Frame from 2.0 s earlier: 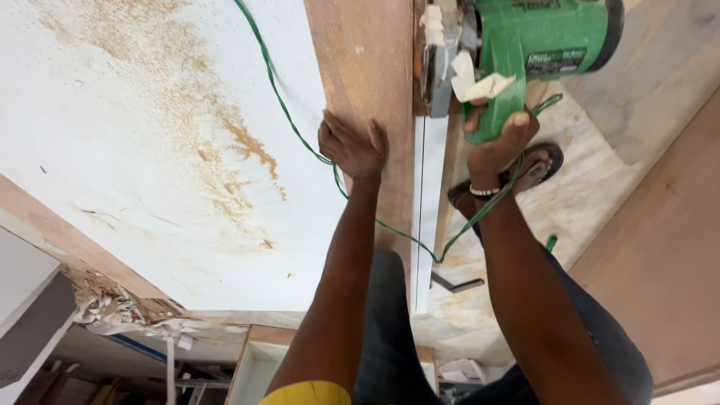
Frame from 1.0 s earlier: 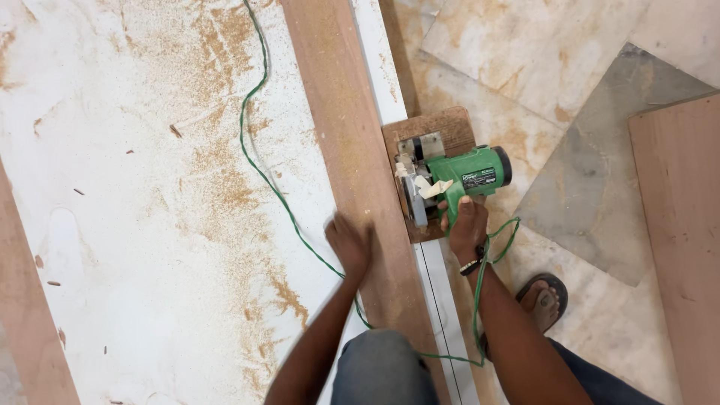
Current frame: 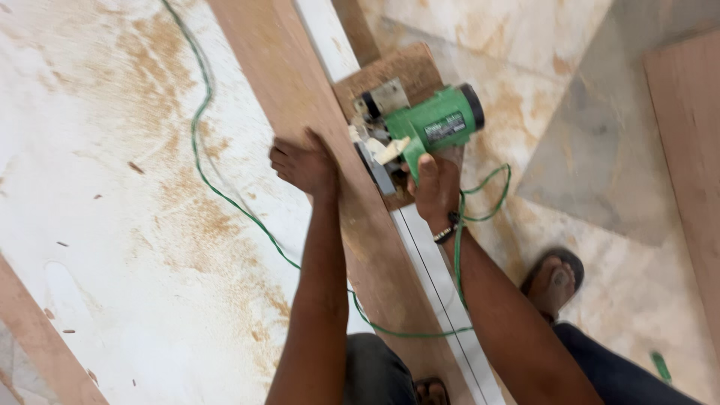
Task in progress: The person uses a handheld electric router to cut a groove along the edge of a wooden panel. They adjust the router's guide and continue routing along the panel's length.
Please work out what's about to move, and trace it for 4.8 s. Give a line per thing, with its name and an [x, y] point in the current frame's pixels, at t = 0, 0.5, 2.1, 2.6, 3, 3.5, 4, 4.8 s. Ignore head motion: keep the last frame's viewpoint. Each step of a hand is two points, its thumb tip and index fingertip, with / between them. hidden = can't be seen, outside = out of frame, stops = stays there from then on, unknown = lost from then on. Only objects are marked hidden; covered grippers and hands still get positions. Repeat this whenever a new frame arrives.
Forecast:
green electric cutter with wooden base plate: [414, 128] [392, 87] hidden hidden hidden outside outside outside
left hand: [308, 128]/[275, 140] [308, 129]/[274, 140] [308, 126]/[271, 135] [310, 128]/[274, 137] [259, 41]/[237, 46] outside outside outside
right hand: [429, 154]/[407, 170] [408, 103]/[394, 104] unknown

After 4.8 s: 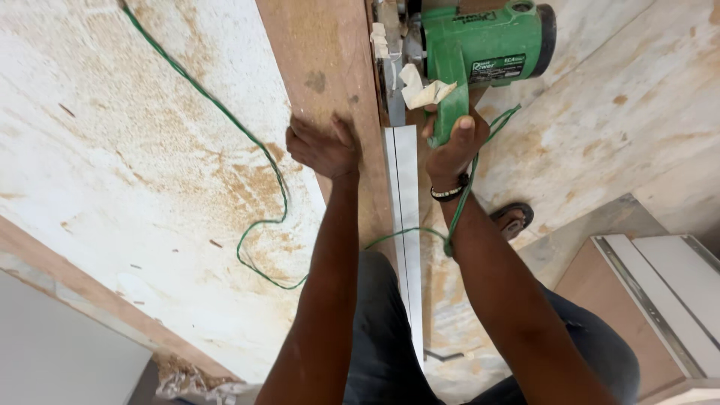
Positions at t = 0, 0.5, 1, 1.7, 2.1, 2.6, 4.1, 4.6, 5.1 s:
green electric cutter with wooden base plate: [464, 51] [415, 12] outside outside outside outside outside outside outside
left hand: [333, 118]/[292, 121] [332, 116]/[290, 119] [336, 112]/[291, 113] outside outside outside outside outside outside
right hand: [469, 121]/[432, 114] outside/[433, 9] unknown

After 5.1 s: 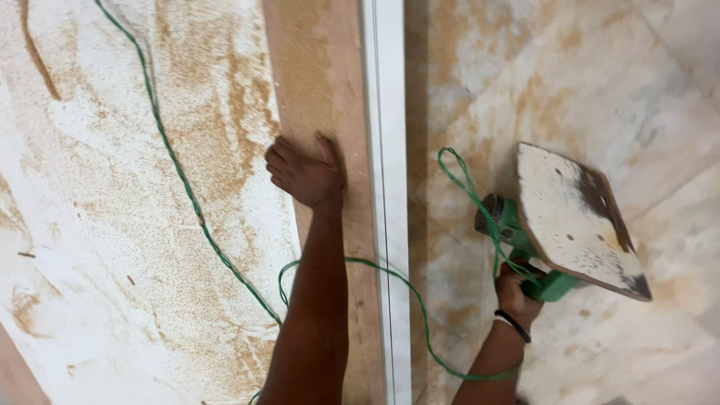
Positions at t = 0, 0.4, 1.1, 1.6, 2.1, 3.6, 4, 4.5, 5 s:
green electric cutter with wooden base plate: [559, 228] [521, 271] [513, 274] [541, 380] outside outside outside outside outside
left hand: [318, 132]/[279, 138] [315, 129]/[269, 128] [394, 389]/[366, 365] [384, 375]/[359, 358] outside outside outside outside outside
right hand: [547, 269]/[534, 253] [514, 327]/[505, 310] [491, 362]/[513, 344] unknown

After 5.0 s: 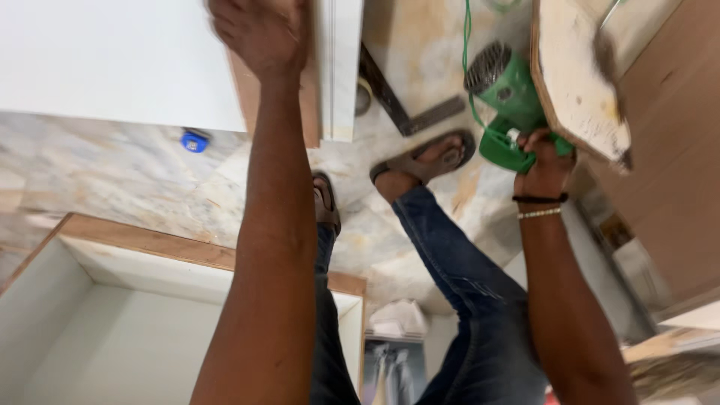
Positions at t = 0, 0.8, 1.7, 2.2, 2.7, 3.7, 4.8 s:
green electric cutter with wooden base plate: [551, 96] [521, 72] [505, 54] [500, 41] [516, 94] [542, 139] [491, 130]
left hand: outside outside outside [469, 138]/[504, 84] [479, 153]/[479, 143] [529, 203]/[549, 152] [469, 166]/[489, 153]
right hand: [551, 139]/[549, 132] [457, 137]/[466, 118] [540, 110]/[532, 106] [586, 29]/[575, 23] [606, 70]/[610, 52] [528, 172]/[510, 187] [541, 148]/[562, 127]

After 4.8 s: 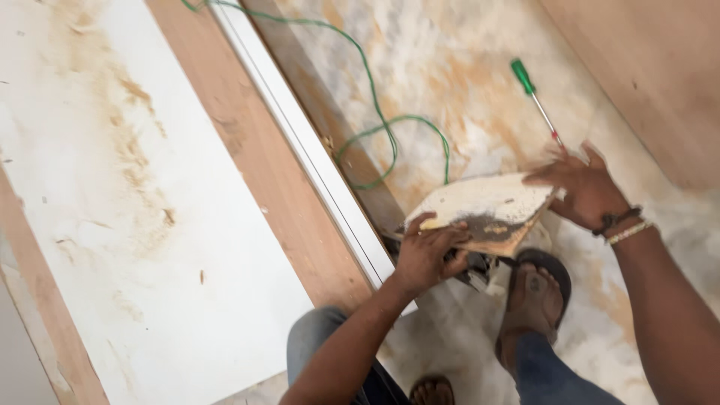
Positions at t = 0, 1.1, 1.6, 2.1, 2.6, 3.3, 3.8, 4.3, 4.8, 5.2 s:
green electric cutter with wooden base plate: [478, 219] [503, 208] stops
roll of masking tape: [381, 260] [381, 260] [406, 278] [479, 287] [489, 301] [536, 311] [507, 299] [466, 284] [450, 278] [446, 270]
left hand: [464, 250]/[466, 228] [423, 229]/[412, 205] [434, 277]/[434, 277] [458, 282]/[452, 283] [481, 321]/[470, 285] [512, 308]/[521, 279] [495, 277]/[489, 276] [454, 250]/[448, 248] [428, 179]/[421, 180] [441, 174]/[434, 180]
right hand: [544, 203]/[529, 176] [534, 188]/[563, 156] [551, 260]/[550, 255] [491, 309]/[490, 295] [496, 315]/[497, 301] [556, 281]/[550, 302] [527, 276]/[520, 261] [470, 289]/[461, 253] [445, 256]/[432, 255] [444, 246]/[430, 248]

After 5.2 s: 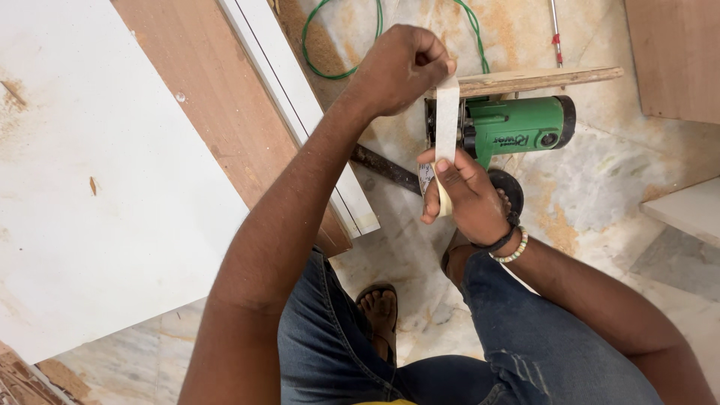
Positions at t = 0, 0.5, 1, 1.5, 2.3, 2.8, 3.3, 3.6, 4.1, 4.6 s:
roll of masking tape: [438, 189] [436, 185] [439, 195] [440, 225] [426, 206] [430, 194] [431, 199] [424, 203] [440, 235] [468, 205]
left hand: [450, 63]/[437, 72] [458, 86]/[441, 79] [455, 98]/[448, 90] [460, 94]/[447, 89] [456, 87]/[447, 88] [452, 94]/[449, 80] [453, 183]/[413, 96] [452, 180]/[410, 114] [424, 166]/[400, 120] [479, 218]/[459, 189]
right hand: [443, 160]/[420, 162] [441, 154]/[427, 159] [435, 176]/[423, 157] [437, 204]/[421, 205] [426, 187]/[415, 194] [426, 178]/[417, 181] [431, 185]/[420, 191] [433, 181]/[432, 195] [433, 217]/[421, 216] [460, 234]/[464, 163]

